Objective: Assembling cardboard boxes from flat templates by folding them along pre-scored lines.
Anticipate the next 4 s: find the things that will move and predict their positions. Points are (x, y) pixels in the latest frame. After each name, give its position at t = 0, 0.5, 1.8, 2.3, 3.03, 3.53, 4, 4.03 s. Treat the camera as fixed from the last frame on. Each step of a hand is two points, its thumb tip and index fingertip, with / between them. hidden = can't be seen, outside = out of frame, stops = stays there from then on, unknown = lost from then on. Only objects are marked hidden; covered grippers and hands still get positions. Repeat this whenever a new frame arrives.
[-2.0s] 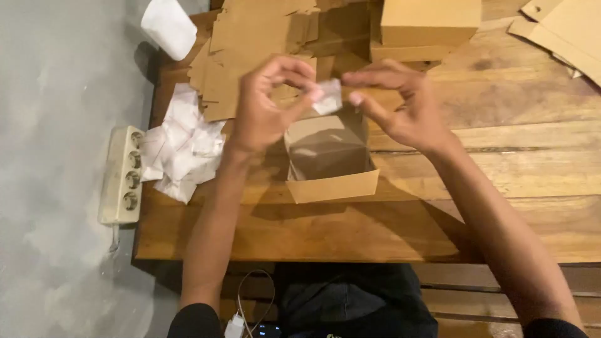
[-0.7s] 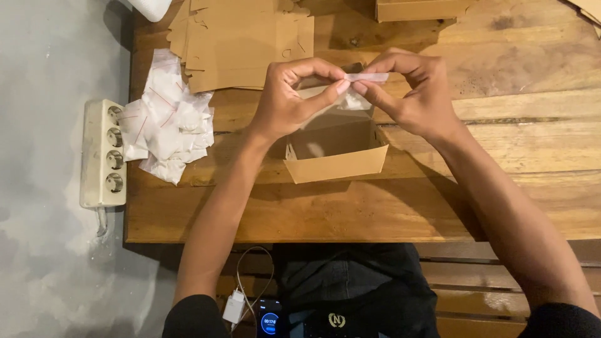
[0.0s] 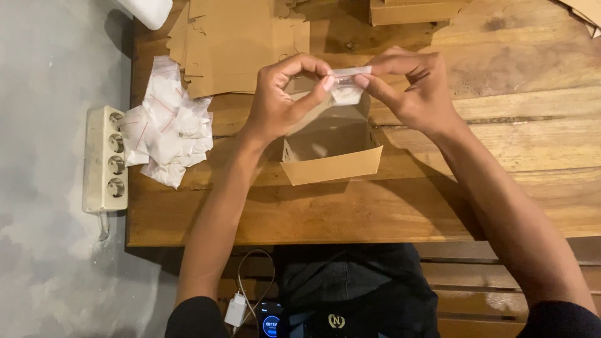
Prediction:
small clear bag of white contents: (348, 85) (344, 97) (340, 181) (317, 182) hidden hidden hidden hidden
brown cardboard box with hinged lid: (332, 145) (332, 145) (324, 149) (328, 142) (307, 133) (297, 137) (332, 141) (332, 140)
left hand: (329, 82)/(330, 77) (293, 145)/(275, 113) (303, 195)/(293, 146) (257, 159)/(250, 149) (335, 188)/(284, 149) (329, 175)/(289, 144) (304, 153)/(270, 135) (311, 154)/(273, 126)
right hand: (355, 80)/(356, 75) (353, 89)/(349, 86) (361, 171)/(341, 170) (358, 91)/(359, 91) (339, 146)/(320, 93) (328, 151)/(299, 123) (368, 151)/(334, 126) (361, 159)/(333, 122)

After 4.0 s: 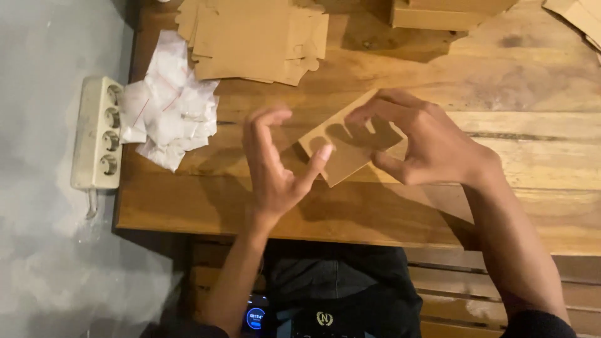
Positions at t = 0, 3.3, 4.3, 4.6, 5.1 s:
brown cardboard box with hinged lid: (349, 139) outside stops
flat die-cut cardboard template: (255, 38) (255, 38) (256, 1) (237, 18) (256, 24)
right hand: (375, 160)/(351, 120) outside (557, 1)/outside outside (386, 96)/(368, 110)

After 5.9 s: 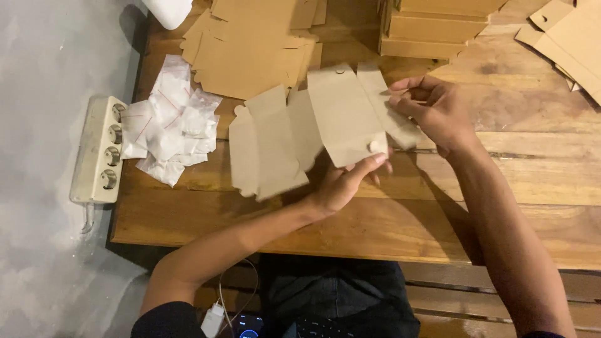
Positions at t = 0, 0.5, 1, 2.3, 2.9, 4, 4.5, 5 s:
flat die-cut cardboard template: (317, 131) (317, 140) (329, 140) (315, 154) (311, 158) stops
left hand: (385, 159)/(392, 158) (365, 137)/(367, 126) (363, 152)/(361, 108) (372, 176)/(371, 133) (369, 186)/(366, 136) (369, 188)/(365, 131) (368, 188)/(363, 140) (367, 187)/(361, 135)
right hand: (396, 104)/(394, 87) (399, 98)/(407, 102) (421, 96)/(414, 116) (389, 113)/(411, 118) (376, 135)/(396, 110) (374, 167)/(401, 120) (373, 116)/(409, 91) (374, 160)/(396, 100)

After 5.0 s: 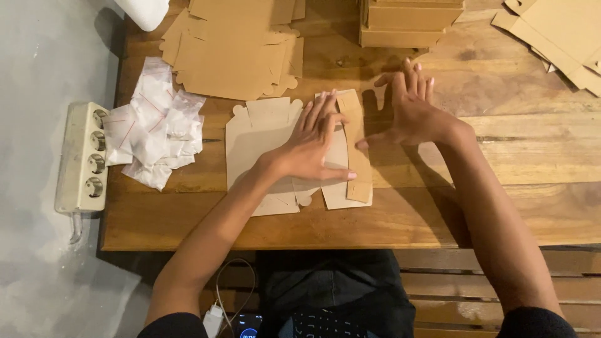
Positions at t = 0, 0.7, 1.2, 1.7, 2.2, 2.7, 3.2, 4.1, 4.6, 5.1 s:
left hand: (355, 177)/(347, 126) (353, 185)/(349, 106) stops
right hand: (360, 150)/(379, 89) (360, 162)/(382, 62) (354, 107)/(385, 63) (359, 166)/(372, 74) (359, 180)/(358, 83) (359, 114)/(374, 66) (360, 139)/(376, 67) (365, 174)/(363, 79) (358, 119)/(379, 60) (359, 134)/(374, 67)

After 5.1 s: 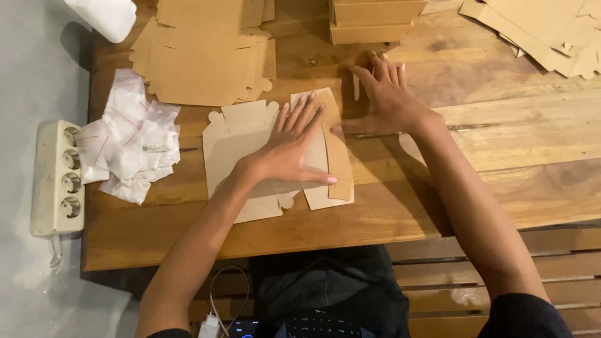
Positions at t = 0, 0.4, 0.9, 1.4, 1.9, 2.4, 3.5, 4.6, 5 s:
flat die-cut cardboard template: (280, 157) (278, 156) (279, 156) (280, 153) (286, 108) (276, 138) (274, 144) (276, 153) (274, 154)
left hand: (334, 183)/(326, 106) (338, 188)/(324, 110) (330, 185)/(316, 91) (309, 155)/(305, 85) (180, 67)/(277, 93) (196, 61)/(193, 41) (336, 181)/(338, 114) (333, 159)/(340, 129) (335, 166)/(340, 128)
right hand: (335, 132)/(346, 64) (336, 183)/(341, 77) (339, 168)/(318, 95) (357, 138)/(347, 138) (354, 78)/(371, 73) (345, 128)/(350, 132) (348, 125)/(355, 99) (334, 190)/(321, 88) (326, 196)/(312, 91)

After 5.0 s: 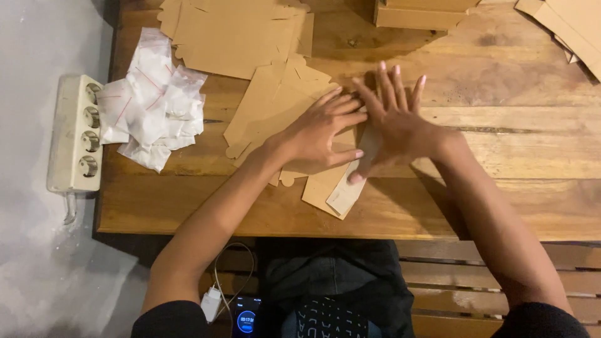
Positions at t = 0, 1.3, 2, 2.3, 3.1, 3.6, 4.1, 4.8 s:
left hand: (365, 156)/(373, 117) (364, 150)/(350, 148) (361, 148)/(380, 113) (360, 148)/(379, 113) (362, 150)/(355, 142) (366, 149)/(378, 108) (362, 147)/(371, 104) (357, 145)/(361, 114)
right hand: (351, 186)/(351, 74) (346, 200)/(343, 83) (384, 131)/(405, 40) (373, 151)/(391, 48) (352, 200)/(342, 85) (374, 156)/(394, 44) (383, 134)/(391, 46) (349, 194)/(341, 86)

